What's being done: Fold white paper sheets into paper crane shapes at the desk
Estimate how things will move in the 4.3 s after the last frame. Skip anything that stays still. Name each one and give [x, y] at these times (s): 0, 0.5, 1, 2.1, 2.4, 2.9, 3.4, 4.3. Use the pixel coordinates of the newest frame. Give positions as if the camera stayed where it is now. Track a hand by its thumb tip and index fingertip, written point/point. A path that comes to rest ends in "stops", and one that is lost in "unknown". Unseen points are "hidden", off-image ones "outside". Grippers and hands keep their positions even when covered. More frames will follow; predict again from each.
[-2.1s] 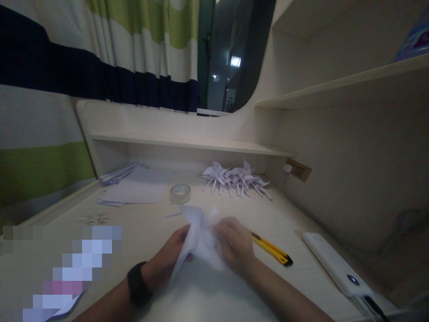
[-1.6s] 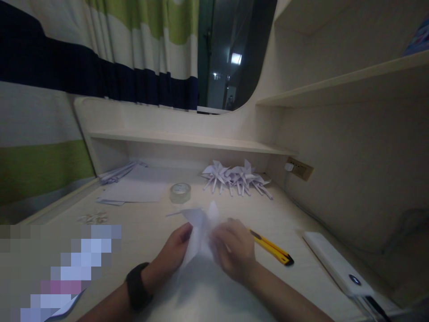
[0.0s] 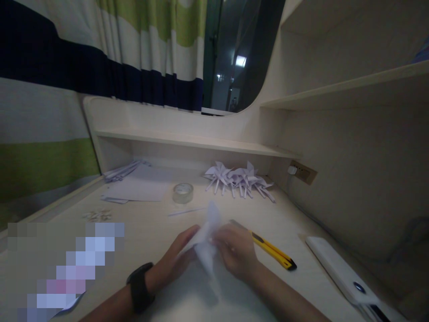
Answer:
white paper pinwheel head: [205, 241] [212, 233] [231, 218] [231, 217] [228, 220] [227, 227] stops
thin rolled paper stick: [186, 211] [186, 211] [198, 209] [198, 232] [196, 234] [201, 244] [202, 247] [204, 256]
left hand: [205, 244]/[206, 246] [205, 232]/[204, 246] [196, 211]/[195, 213] [204, 221]/[210, 209] [205, 227]/[209, 213] [214, 237]/[217, 218] [216, 238]/[219, 218] [214, 231]/[219, 221]
right hand: [216, 241]/[211, 241] [225, 236]/[216, 235] [232, 218]/[231, 219] [233, 219]/[234, 222] [230, 221]/[231, 221] [232, 221]/[227, 223] [230, 225]/[225, 224] [232, 229]/[227, 227]

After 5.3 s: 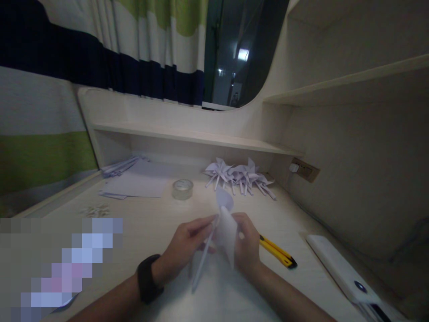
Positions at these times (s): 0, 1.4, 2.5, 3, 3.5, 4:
white paper pinwheel head: [227, 227] [226, 233] [228, 229] [228, 235] [223, 243] [219, 234]
thin rolled paper stick: [203, 257] [204, 263] [211, 267] [207, 277] [203, 288] [209, 279]
left hand: [214, 227]/[219, 218] [214, 231]/[216, 227] [216, 227]/[220, 233] [214, 232]/[220, 234] [215, 232]/[220, 237] [211, 226]/[213, 237]
right hand: [234, 227]/[228, 224] [226, 232]/[224, 230] [236, 238]/[231, 233] [234, 236]/[230, 232] [235, 231]/[230, 236] [231, 230]/[227, 231]

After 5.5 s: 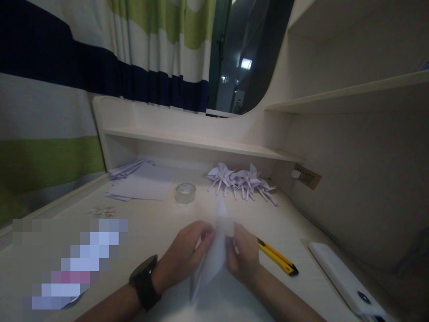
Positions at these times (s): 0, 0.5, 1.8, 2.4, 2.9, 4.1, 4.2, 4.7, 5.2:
white paper pinwheel head: [219, 241] [219, 244] [218, 256] [219, 256] [220, 253] [223, 239] [223, 237] [232, 194] [227, 192]
thin rolled paper stick: [200, 280] [200, 288] [199, 295] [202, 295] [200, 292] [204, 285] [204, 283] [218, 221] [209, 215]
left hand: [213, 234]/[213, 239] [207, 236]/[214, 235] [214, 240]/[211, 250] [215, 235]/[212, 248] [214, 235]/[212, 244] [212, 239]/[208, 252] [212, 235]/[210, 249] [215, 236]/[220, 226] [206, 223]/[211, 227]
right hand: [229, 239]/[224, 238] [232, 237]/[226, 239] [226, 256]/[223, 252] [224, 256]/[219, 252] [229, 248]/[226, 250] [226, 247]/[221, 248] [227, 243]/[222, 243] [236, 204]/[235, 204] [241, 202]/[236, 193]

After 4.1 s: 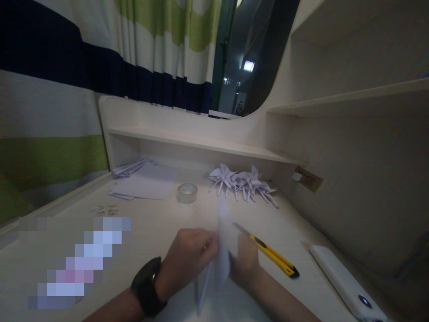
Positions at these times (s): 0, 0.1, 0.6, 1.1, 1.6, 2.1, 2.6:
white paper pinwheel head: [225, 240] [225, 238] [234, 195] [229, 193] [230, 193] [218, 193] [215, 192]
thin rolled paper stick: [206, 284] [207, 282] [220, 222] [211, 216] [213, 221] [208, 224] [208, 225]
left hand: [214, 239]/[210, 252] [215, 236]/[212, 249] [217, 237]/[222, 227] [208, 223]/[213, 227] [212, 229]/[213, 227] [210, 227]/[211, 229] [211, 230]/[214, 230]
right hand: [228, 247]/[223, 248] [229, 243]/[224, 244] [238, 205]/[237, 205] [243, 203]/[238, 194] [230, 208]/[229, 210] [234, 210]/[234, 204] [226, 219]/[221, 219]

